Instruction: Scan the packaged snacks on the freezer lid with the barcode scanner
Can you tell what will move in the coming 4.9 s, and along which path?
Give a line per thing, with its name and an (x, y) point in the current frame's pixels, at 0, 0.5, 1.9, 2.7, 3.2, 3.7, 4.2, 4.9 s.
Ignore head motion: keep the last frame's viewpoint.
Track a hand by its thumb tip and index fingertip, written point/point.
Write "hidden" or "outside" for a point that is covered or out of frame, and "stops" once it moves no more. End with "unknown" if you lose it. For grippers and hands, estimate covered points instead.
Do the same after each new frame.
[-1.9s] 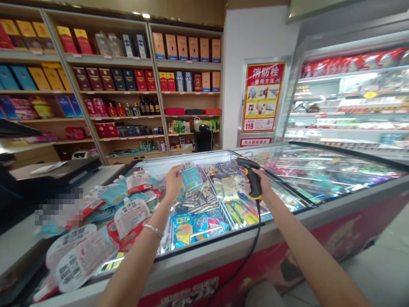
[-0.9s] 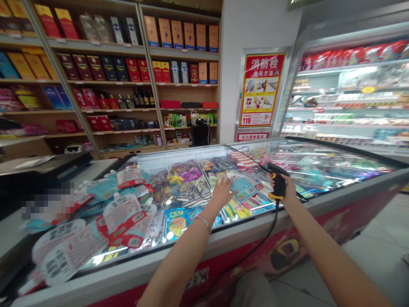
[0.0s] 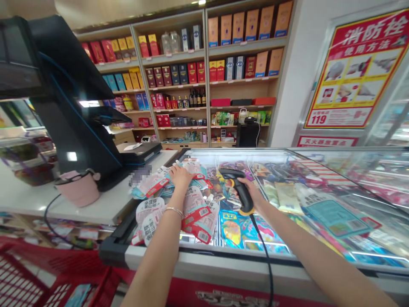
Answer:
black and yellow barcode scanner: (242, 190) (241, 192) (243, 190) outside outside outside (330, 213) (239, 193)
red and white spouted snack pouch: (192, 170) (196, 162) (197, 160) (327, 202) (322, 201) (321, 202) (324, 205) (327, 208)
left hand: (193, 171)/(182, 169) (195, 165)/(193, 163) (197, 162)/(195, 163) (323, 200)/(315, 193) (354, 223)/(341, 204) (355, 224)/(341, 204) (205, 164)/(202, 158) (177, 171)/(164, 164)
right hand: (237, 178)/(233, 182) (237, 182)/(234, 188) (240, 178)/(235, 183) outside outside/(408, 217) outside/(405, 215) unknown

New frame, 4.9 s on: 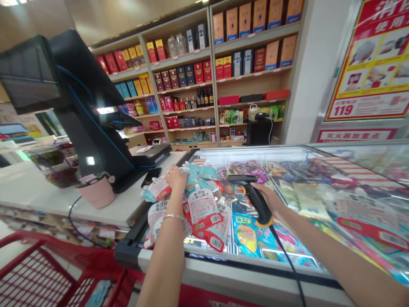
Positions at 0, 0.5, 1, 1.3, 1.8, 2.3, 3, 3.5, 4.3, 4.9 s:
black and yellow barcode scanner: (254, 197) (254, 199) (252, 198) (253, 197) (334, 188) outside outside (375, 188) (260, 202) (258, 203)
blue and white spouted snack pouch: (189, 176) (190, 165) (197, 168) (199, 169) (227, 170) (346, 210) (362, 226) (353, 225) stops
red and white spouted snack pouch: (203, 207) (203, 207) (203, 207) (203, 207) (203, 207) (203, 207) (203, 207) (203, 207) (203, 207) (206, 177)
left hand: (187, 173)/(174, 166) (185, 160)/(173, 149) (191, 158)/(182, 148) (193, 159)/(184, 149) (222, 157)/(214, 145) (338, 194)/(317, 173) (377, 225)/(348, 201) (218, 162)/(215, 158) (205, 196)/(202, 187) (200, 160)/(196, 155)
right hand: (251, 184)/(244, 190) (247, 187)/(243, 193) (247, 193)/(240, 194) (247, 192)/(242, 193) (330, 176)/(318, 175) outside outside (357, 172)/(358, 172) (248, 190)/(246, 193) (242, 196)/(245, 197)

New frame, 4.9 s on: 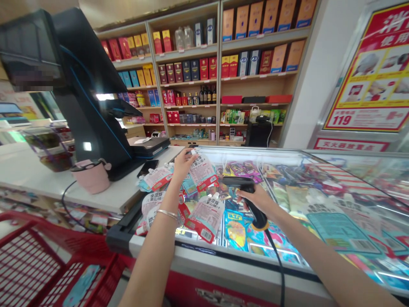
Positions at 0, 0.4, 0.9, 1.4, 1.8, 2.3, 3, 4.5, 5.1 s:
black and yellow barcode scanner: (251, 200) (252, 200) (252, 200) (252, 199) (254, 195) (394, 247) outside outside (303, 205)
red and white spouted snack pouch: (202, 171) (197, 171) (194, 172) (193, 171) (196, 170) (238, 190) (328, 231) (339, 240) (334, 237)
left hand: (198, 155)/(194, 150) (191, 152)/(188, 149) (187, 152)/(183, 148) stops
right hand: (235, 192)/(238, 194) (238, 195)/(240, 200) (239, 196)/(240, 202) (238, 194)/(241, 200) (242, 189)/(244, 194) (366, 222)/(365, 226) outside outside (289, 191)/(288, 195)

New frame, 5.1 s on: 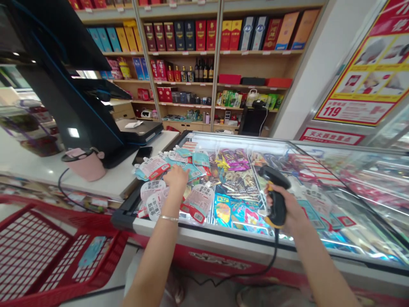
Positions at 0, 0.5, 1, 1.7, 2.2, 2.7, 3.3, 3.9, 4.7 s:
black and yellow barcode scanner: (277, 196) (242, 191) (239, 194) (241, 194) (240, 195) (243, 196) (243, 197) (316, 196) (360, 228)
blue and white spouted snack pouch: (190, 171) (190, 171) (194, 170) (198, 168) (198, 167) (199, 168) (201, 168) (248, 174) (305, 212)
left hand: (188, 170)/(175, 169) (193, 172)/(176, 166) (195, 174)/(186, 171) (196, 168)/(189, 172) (196, 168)/(189, 173) (199, 173)/(195, 178) (199, 173)/(196, 179) (241, 179)/(239, 184) (286, 212)/(288, 200)
right hand: (268, 185)/(268, 187) (233, 181)/(232, 184) (229, 183)/(228, 186) (230, 184)/(231, 188) (229, 185)/(231, 189) (231, 186)/(231, 190) (231, 186)/(231, 190) (308, 182)/(305, 183) (359, 215)/(357, 215)

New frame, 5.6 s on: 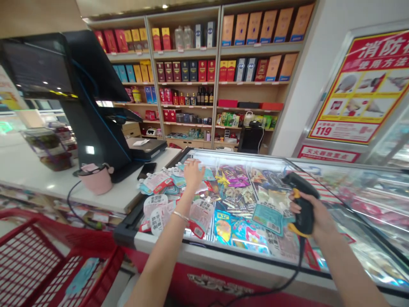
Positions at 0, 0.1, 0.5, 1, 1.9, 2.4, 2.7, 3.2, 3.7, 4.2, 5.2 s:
black and yellow barcode scanner: (304, 205) (270, 197) (230, 200) (232, 202) (232, 202) (229, 202) (229, 203) (229, 203) (233, 194) (321, 223) (346, 228)
red and white spouted snack pouch: hidden hidden (157, 182) (157, 182) (156, 183) (183, 168) (189, 172) (192, 174) (196, 175) (256, 201) (291, 216)
left hand: (203, 167)/(201, 162) (185, 168)/(181, 164) (179, 173)/(169, 170) (181, 173)/(169, 172) (180, 174)/(168, 173) (175, 164)/(176, 164) (179, 163)/(180, 168) (182, 164)/(183, 168) (189, 166)/(190, 169) (247, 183)/(245, 186) (296, 228)/(291, 208)
right hand: (297, 194)/(296, 192) (263, 186)/(262, 186) (223, 189)/(223, 193) (225, 192)/(225, 195) (226, 192)/(225, 195) (225, 193)/(219, 195) (224, 195)/(220, 199) (224, 195)/(220, 200) (235, 189)/(228, 191) (320, 208)/(314, 209) (342, 214)/(342, 217)

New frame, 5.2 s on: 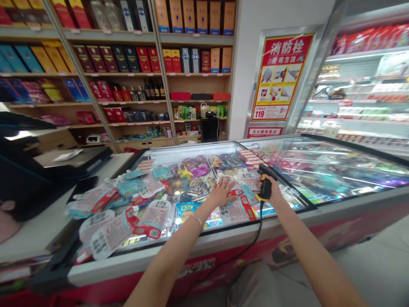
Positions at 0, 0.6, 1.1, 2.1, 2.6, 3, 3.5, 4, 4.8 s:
black and yellow barcode scanner: (266, 184) (206, 174) (191, 191) (191, 191) (188, 192) (188, 193) (189, 192) (247, 182) (269, 195)
red and white spouted snack pouch: (149, 189) (149, 189) (149, 189) (151, 189) (146, 182) (148, 182) (151, 181) (208, 178) (236, 190)
left hand: (238, 196)/(235, 182) (152, 179)/(148, 178) (155, 198)/(148, 184) (153, 190)/(162, 183) (142, 180)/(156, 174) (142, 181)/(157, 176) (143, 182)/(159, 176) (202, 173)/(212, 171) (239, 202)/(238, 181)
right hand: (263, 175)/(263, 177) (200, 165)/(199, 168) (184, 182)/(183, 187) (183, 182)/(184, 186) (178, 185)/(181, 190) (178, 187)/(181, 192) (179, 184)/(181, 189) (242, 171)/(242, 173) (267, 185)/(265, 186)

